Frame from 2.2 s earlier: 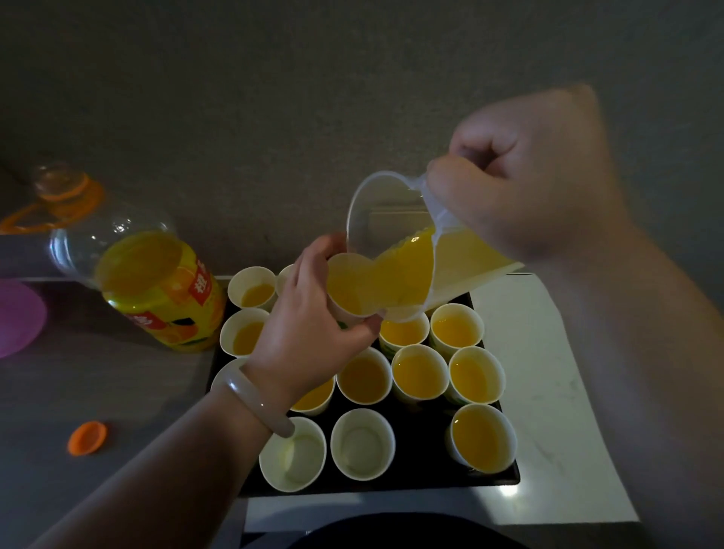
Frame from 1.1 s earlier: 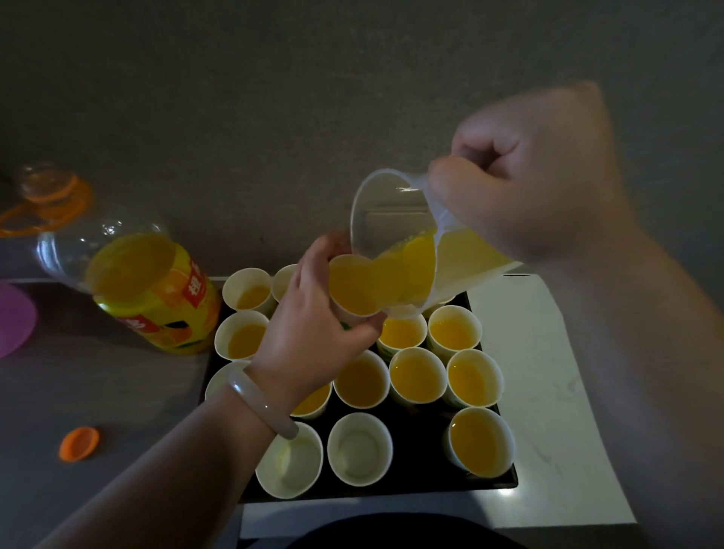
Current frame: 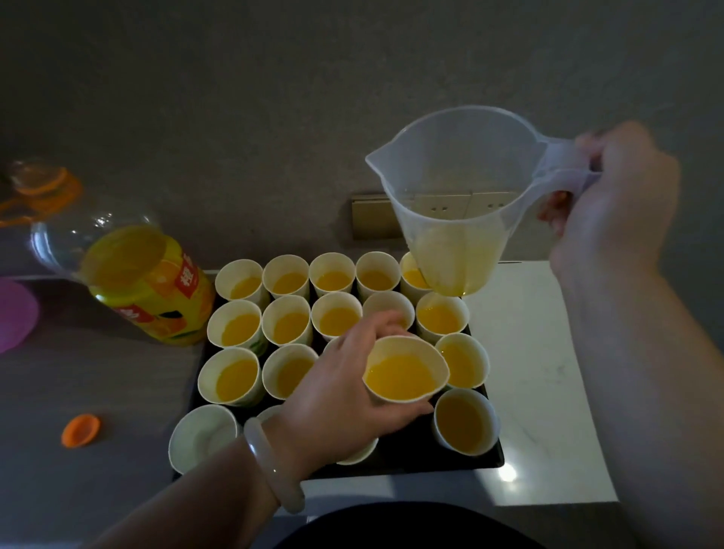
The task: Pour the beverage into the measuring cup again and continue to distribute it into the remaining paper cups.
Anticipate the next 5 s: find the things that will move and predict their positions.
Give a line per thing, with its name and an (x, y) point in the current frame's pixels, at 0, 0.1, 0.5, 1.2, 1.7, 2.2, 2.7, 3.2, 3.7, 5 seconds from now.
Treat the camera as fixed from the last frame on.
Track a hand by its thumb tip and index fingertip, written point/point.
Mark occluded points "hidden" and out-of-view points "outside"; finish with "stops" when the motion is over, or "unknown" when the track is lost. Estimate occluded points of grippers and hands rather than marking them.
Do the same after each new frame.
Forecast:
clear plastic measuring cup: (458, 198) (459, 199) (461, 204) (447, 218) (438, 223) (417, 229) (385, 231) (374, 222) (366, 216) (315, 251)
white paper cup: (405, 369) (412, 385) (420, 406) (413, 421) (411, 429) stops
white paper cup: (360, 453) (360, 453) (360, 453) (360, 453) (360, 453) (360, 453) (360, 453) (323, 412) (245, 295) (271, 289)
left hand: (431, 413)/(412, 315) (435, 430)/(420, 324) (443, 444)/(440, 352) (429, 447)/(432, 372) (423, 457)/(424, 382) (384, 456)/(362, 381) (360, 476)/(340, 402) (348, 442)/(336, 367) (296, 325)/(265, 256) (315, 316)/(283, 245)
right hand: (583, 152)/(572, 174) (586, 152)/(573, 177) (587, 154)/(581, 188) (569, 164)/(564, 196) (559, 171)/(563, 197) (535, 181)/(537, 202) (499, 179)/(499, 214) (484, 175)/(472, 203) (454, 143)/(457, 180) (305, 162)/(366, 177)

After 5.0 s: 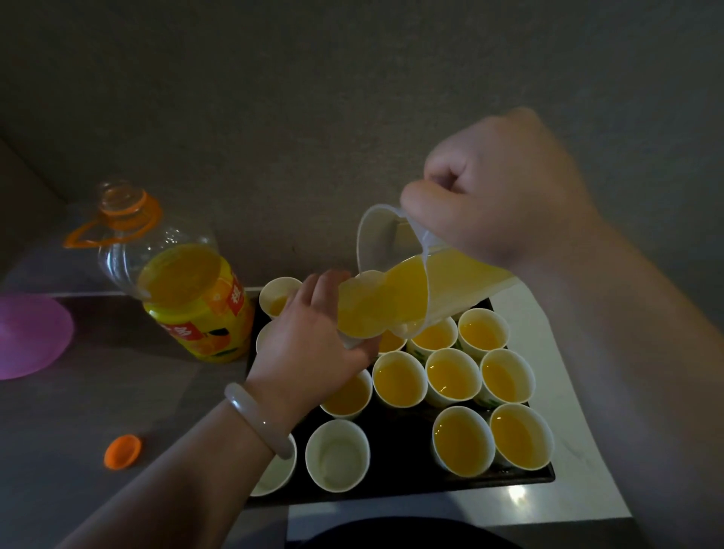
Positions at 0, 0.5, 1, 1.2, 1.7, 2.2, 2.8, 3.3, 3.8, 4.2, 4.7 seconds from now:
clear plastic measuring cup: (424, 272) (421, 267) (419, 258) (418, 256) (418, 251) (433, 246) (461, 224) (464, 231) (451, 240) (449, 244) (432, 244)
white paper cup: (364, 307) (362, 306) (361, 302) (361, 301) (365, 300) (365, 299) (388, 341) (420, 415) (416, 440) (408, 445) (408, 449)
left hand: (385, 332)/(351, 264) (382, 330)/(349, 259) (381, 326)/(349, 255) (380, 324)/(350, 255) (383, 322)/(354, 254) (388, 322)/(352, 254) (413, 374)/(391, 291) (441, 454)/(440, 359) (425, 469)/(437, 387) (411, 475)/(421, 407) (408, 489)/(421, 419)
right hand: (417, 191)/(481, 205) (417, 188)/(478, 197) (411, 183)/(466, 198) (410, 179)/(465, 198) (412, 177)/(461, 199) (448, 174)/(504, 190) (561, 174)/(562, 199) (573, 180)/(569, 205) (556, 196)/(543, 227) (552, 204)/(553, 234) (535, 201)/(531, 233)

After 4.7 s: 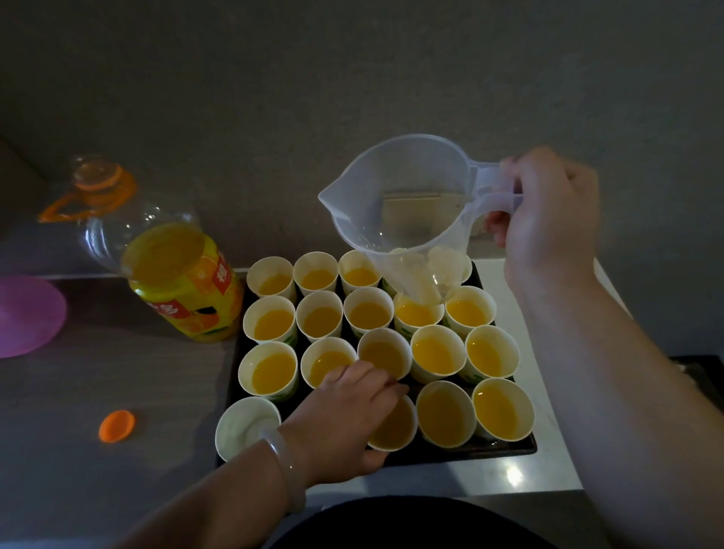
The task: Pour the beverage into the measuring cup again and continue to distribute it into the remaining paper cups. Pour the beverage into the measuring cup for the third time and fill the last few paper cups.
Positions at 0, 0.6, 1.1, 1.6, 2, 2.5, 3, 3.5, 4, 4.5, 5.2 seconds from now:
clear plastic measuring cup: (405, 214) (360, 211) (268, 214) (224, 236) (226, 264) (127, 338) (92, 368) (123, 366) (57, 363) stops
white paper cup: (390, 421) (377, 411) stops
left hand: (389, 459)/(403, 393) (369, 363)/(370, 330) (201, 263)/(212, 264) (163, 280)/(175, 284) (165, 295)/(176, 297) (8, 320)/(39, 333) outside outside outside outside (34, 438)/(19, 452)
right hand: (508, 166)/(503, 199) (460, 178)/(448, 198) (361, 190)/(344, 221) (319, 246)/(282, 276) (312, 287)/(282, 318) (203, 371)/(176, 370) (175, 369)/(147, 396) (167, 400)/(151, 417) (104, 378)/(123, 377) (68, 371)/(85, 374) (63, 263)/(158, 183)

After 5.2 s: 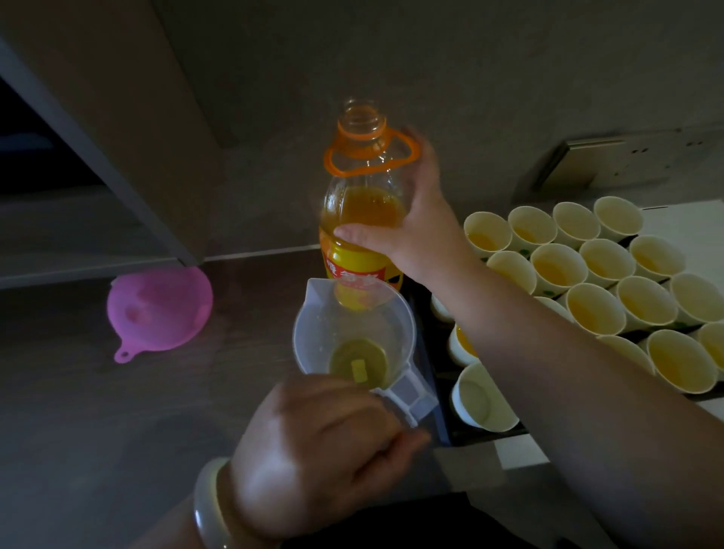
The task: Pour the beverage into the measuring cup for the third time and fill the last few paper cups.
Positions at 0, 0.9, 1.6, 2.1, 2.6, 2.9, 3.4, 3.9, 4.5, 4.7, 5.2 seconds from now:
clear plastic measuring cup: (355, 336) (350, 317) (310, 300) (305, 259) (284, 243) stops
large orange juice bottle: (365, 215) (367, 212) (381, 184) (472, 120) (433, 227) (405, 267) (390, 293) (393, 313) (401, 321) (408, 319) (419, 318)
left hand: (413, 412)/(380, 428) (403, 371)/(418, 376) (314, 349)/(344, 370) (301, 297)/(319, 337) (281, 274)/(272, 288) (392, 271)/(345, 138) (395, 298)/(327, 173) (399, 300)/(344, 132) (384, 297)/(322, 152) (384, 291)/(337, 175) (386, 286)/(334, 190)
right hand: (336, 229)/(398, 136) (339, 230)/(407, 151) (354, 184)/(432, 114) (612, 29)/outside (437, 190)/(451, 112) (398, 218)/(418, 128) (354, 230)/(344, 158) (343, 270)/(336, 171) (351, 255)/(333, 198) (342, 255)/(325, 196) (347, 247)/(329, 196)

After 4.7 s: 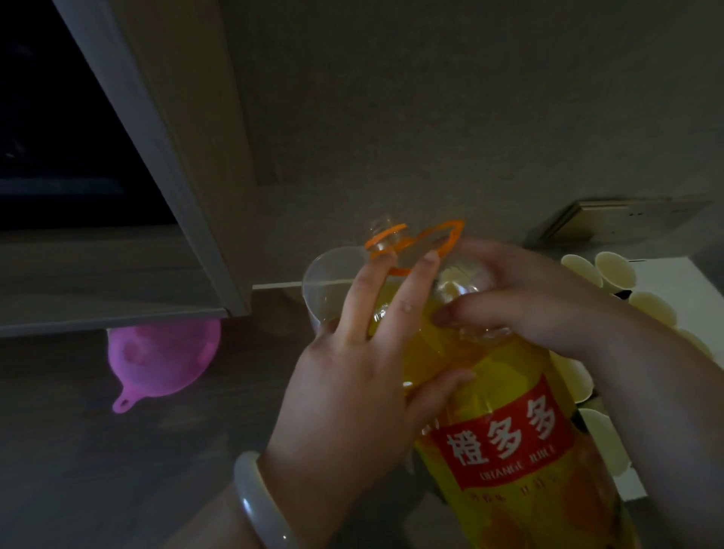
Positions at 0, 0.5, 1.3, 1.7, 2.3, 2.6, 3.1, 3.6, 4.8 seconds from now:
large orange juice bottle: (484, 391) (496, 389) (508, 395) (507, 394) (511, 396) (511, 396) (511, 395) (514, 394) (524, 402)
left hand: (475, 366)/(424, 242) (479, 362)/(416, 255) (473, 373)/(410, 274) (474, 374)/(410, 279) (474, 379)/(409, 284) (473, 379)/(407, 289) (475, 386)/(412, 287) (476, 382)/(413, 286) (490, 409)/(427, 291)
right hand: (426, 324)/(402, 258) (432, 316)/(405, 258) (429, 325)/(409, 287) (424, 330)/(406, 286) (423, 333)/(403, 294) (422, 332)/(408, 298) (423, 335)/(406, 300) (427, 329)/(413, 297) (429, 345)/(411, 298)

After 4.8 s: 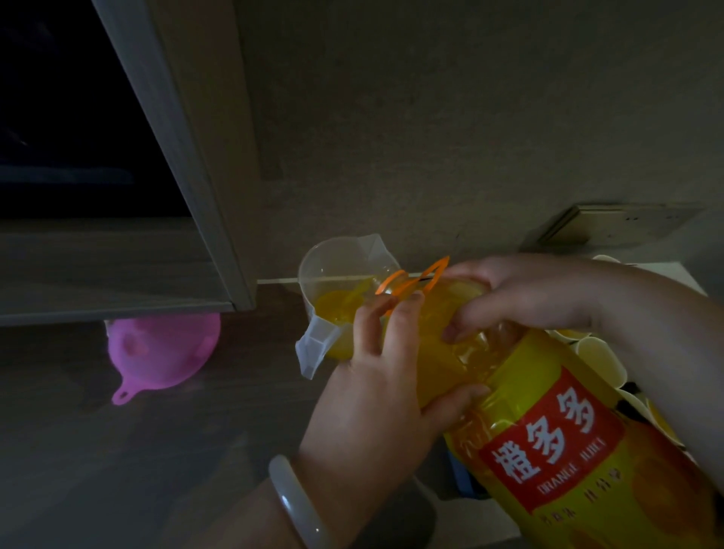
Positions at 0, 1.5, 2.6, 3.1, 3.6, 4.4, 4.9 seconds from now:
clear plastic measuring cup: (343, 293) (343, 293) (343, 293) (343, 293) (339, 302) (334, 318) (338, 316)
large orange juice bottle: (527, 398) (513, 400) (484, 371) hidden hidden (452, 234) (413, 243)
left hand: (495, 405)/(435, 288) (487, 385)/(418, 271) (353, 325)/(333, 277) unknown
right hand: (434, 342)/(415, 296) (433, 341)/(412, 299) (508, 331)/(481, 236) unknown

